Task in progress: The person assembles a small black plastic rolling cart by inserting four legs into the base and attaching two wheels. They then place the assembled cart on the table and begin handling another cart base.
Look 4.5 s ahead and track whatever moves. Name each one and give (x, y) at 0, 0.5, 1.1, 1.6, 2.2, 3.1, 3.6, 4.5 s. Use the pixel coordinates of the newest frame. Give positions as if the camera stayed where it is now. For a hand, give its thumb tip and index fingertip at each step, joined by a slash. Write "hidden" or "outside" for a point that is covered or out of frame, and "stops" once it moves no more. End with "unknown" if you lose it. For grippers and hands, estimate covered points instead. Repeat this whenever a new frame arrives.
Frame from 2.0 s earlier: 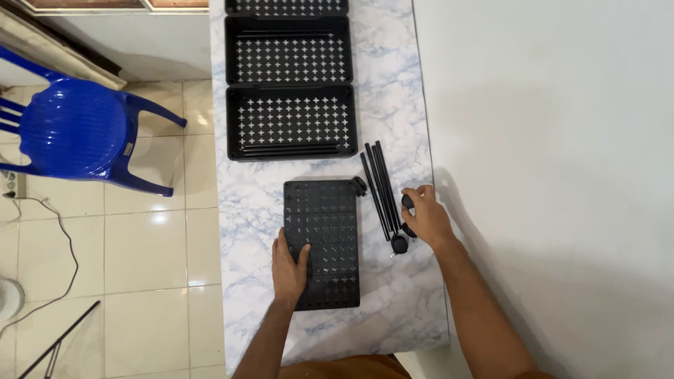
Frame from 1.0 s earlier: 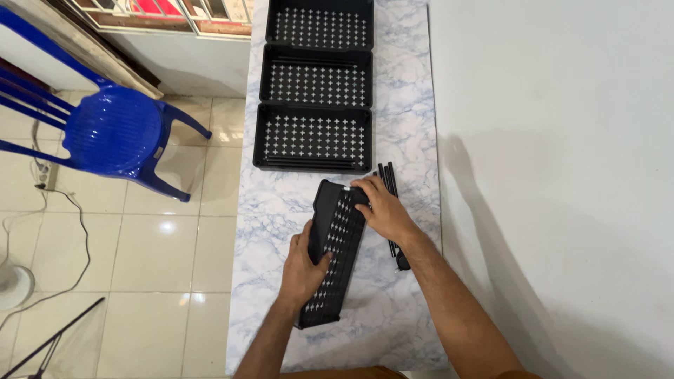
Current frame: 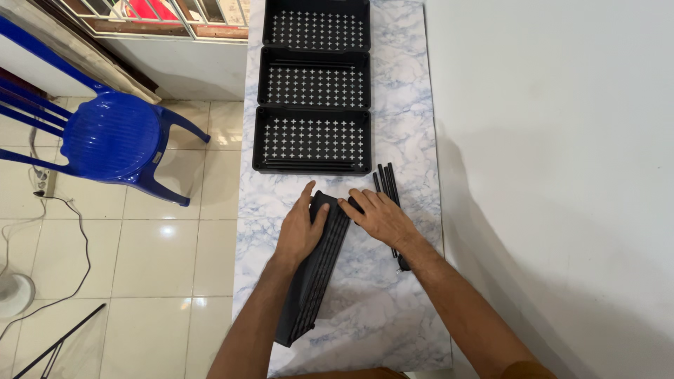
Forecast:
black perforated base tray: (312, 267) (312, 280) (315, 286) (316, 287) (318, 286) (307, 283) stops
black caster wheel: (355, 204) (351, 214) (347, 222) (351, 221) (352, 221) (340, 209) (333, 214) (322, 214)
left hand: (325, 206)/(310, 183) (324, 211)/(321, 200) (325, 214)/(319, 200) (329, 214)/(320, 198) (331, 215)/(319, 197) (322, 221)/(306, 201) (320, 217)/(307, 203) (312, 216)/(301, 204)
right hand: (364, 209)/(343, 199) (350, 224)/(339, 210) (348, 204)/(346, 216) (357, 235)/(349, 213) (348, 230)/(348, 208) (335, 218)/(329, 198) (332, 213)/(323, 210) (320, 211)/(318, 207)

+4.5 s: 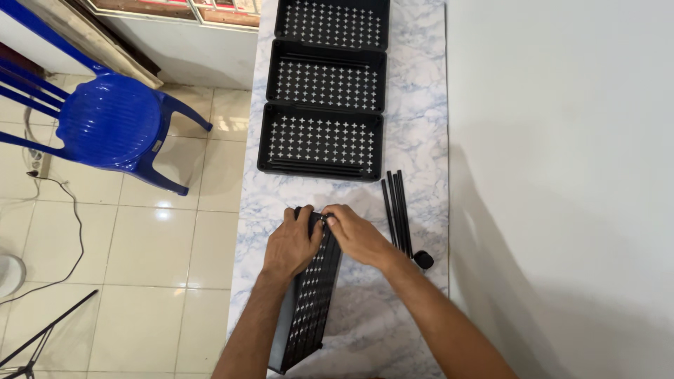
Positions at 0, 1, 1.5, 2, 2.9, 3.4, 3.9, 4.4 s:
black perforated base tray: (307, 292) (308, 292) (306, 287) (332, 269) (318, 229) (311, 229) (310, 226) (309, 222)
black caster wheel: (330, 220) (332, 223) (329, 216) (303, 204) (250, 236) (245, 250) (244, 249) (242, 245)
left hand: (320, 222)/(309, 208) (321, 255)/(303, 211) (309, 253)/(291, 219) (303, 242)/(279, 217) (288, 249)/(252, 249) (286, 255)/(252, 263) (288, 258)/(254, 260) (316, 262)/(316, 263)
right hand: (328, 218)/(325, 212) (336, 205)/(333, 229) (325, 226)/(337, 193) (359, 239)/(385, 211) (357, 230)/(386, 204) (346, 224)/(369, 193) (347, 222)/(368, 190) (373, 224)/(386, 201)

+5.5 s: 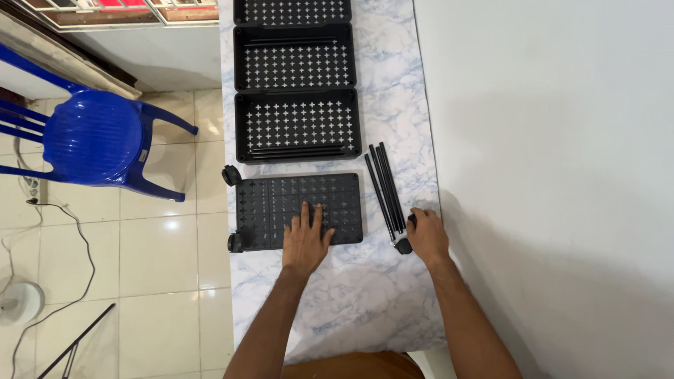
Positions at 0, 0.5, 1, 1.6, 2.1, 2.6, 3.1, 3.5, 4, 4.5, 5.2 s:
black caster wheel: (413, 220) (374, 178) (363, 167) (347, 169) hidden hidden hidden hidden (346, 168) (341, 159) (353, 155)
left hand: (332, 230)/(318, 205) (319, 218)/(318, 195) stops
right hand: (409, 222)/(414, 210) (365, 185)/(372, 165) (359, 178)/(363, 160) (359, 191)/(344, 176) (350, 182)/(347, 177) (349, 181)/(346, 175) (347, 181)/(347, 173) (346, 168)/(349, 164) (361, 192)/(355, 152) (343, 174)/(344, 153) (353, 168)/(348, 157)

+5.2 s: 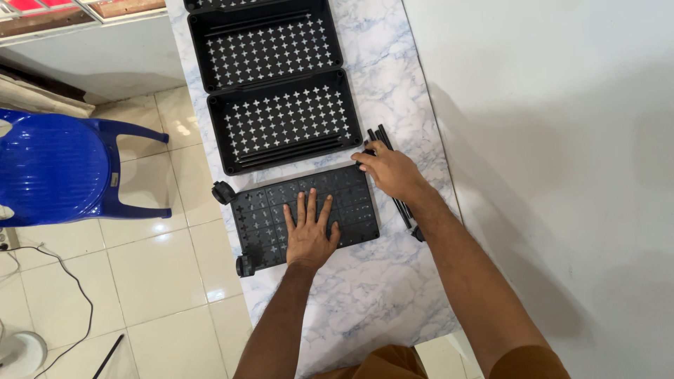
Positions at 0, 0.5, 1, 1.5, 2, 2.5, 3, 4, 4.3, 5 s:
black caster wheel: (365, 158) (366, 157) (362, 164) (361, 168) (357, 173) stops
black caster wheel: (418, 234) (418, 234) (418, 234) (418, 234) (416, 234) (414, 234) (389, 239) (379, 229) hidden hidden
left hand: (335, 224)/(328, 197) (334, 224)/(328, 196) (334, 224)/(327, 196) (334, 223)/(328, 196) (324, 224)/(332, 205) (331, 225)/(330, 208) (332, 255)/(331, 227) (338, 268)/(338, 229) stops
right hand: (364, 168)/(355, 156) (368, 173)/(357, 155) (349, 168)/(361, 166) (356, 173)/(370, 159) (395, 211)/(405, 192) (407, 241)/(414, 225) (380, 246)/(384, 225) (368, 238)/(375, 229) (362, 240)/(373, 229) (379, 240)/(380, 230)

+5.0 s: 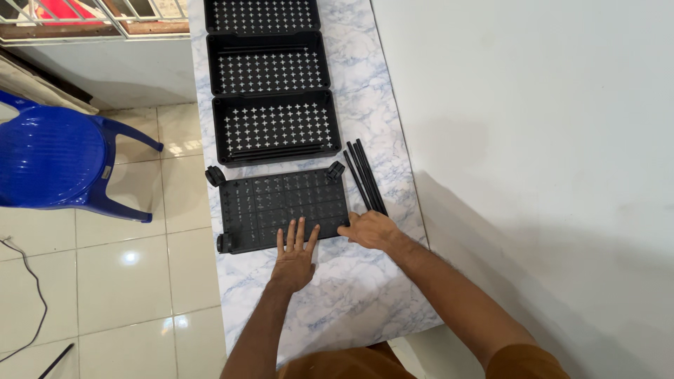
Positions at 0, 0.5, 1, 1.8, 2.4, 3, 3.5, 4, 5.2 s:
left hand: (315, 265)/(315, 226) (315, 267)/(316, 228) (314, 266)/(316, 228) (316, 265)/(316, 228) (328, 243)/(322, 221) (344, 233)/(344, 228) (346, 234)/(344, 232) (344, 233)/(346, 233) (248, 266)/(225, 268)

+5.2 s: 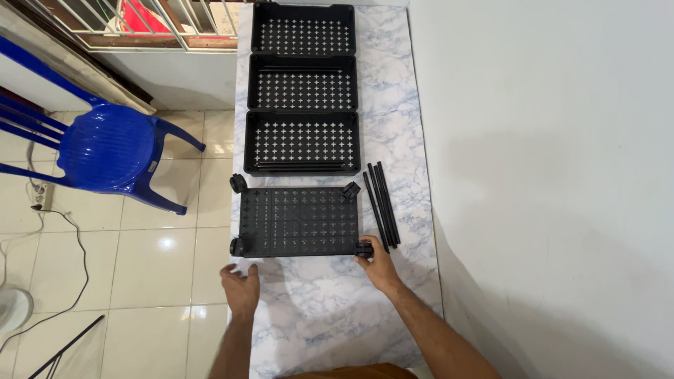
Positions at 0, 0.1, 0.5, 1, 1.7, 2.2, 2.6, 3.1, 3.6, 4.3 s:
black perforated base tray: (299, 222) (300, 221) (300, 226) (308, 225) (306, 214) (305, 203) stops
black caster wheel: (237, 246) (237, 246) (238, 249) (236, 222) (236, 198) (238, 182) stops
black caster wheel: (351, 191) (352, 190) (349, 186) (351, 182) (361, 187) (362, 182) (361, 178) (361, 178) (361, 178) hidden
black caster wheel: (363, 249) (364, 249) (367, 241) (377, 202) (372, 177) (367, 174) stops
black rod: (390, 202) (390, 202) (390, 202) (390, 202) (390, 202) (390, 202) (390, 202) (393, 190) (408, 181) (285, 314)
left hand: (254, 265)/(233, 263) (252, 263)/(220, 255) (249, 253)/(237, 246) (257, 241)/(239, 227) (255, 221)/(230, 207) (252, 204)/(228, 194) (261, 211)/(240, 194) (336, 239)/(333, 217) (332, 244)/(328, 222) (307, 276)/(319, 259)
right hand: (355, 258)/(361, 240) (355, 258)/(360, 242) (356, 251)/(362, 235) (369, 213)/(372, 206) (379, 203)/(383, 178) (382, 199)/(385, 178) (394, 209)/(395, 196) (395, 231)/(400, 221) (397, 228)/(400, 220) (339, 285)/(333, 269)

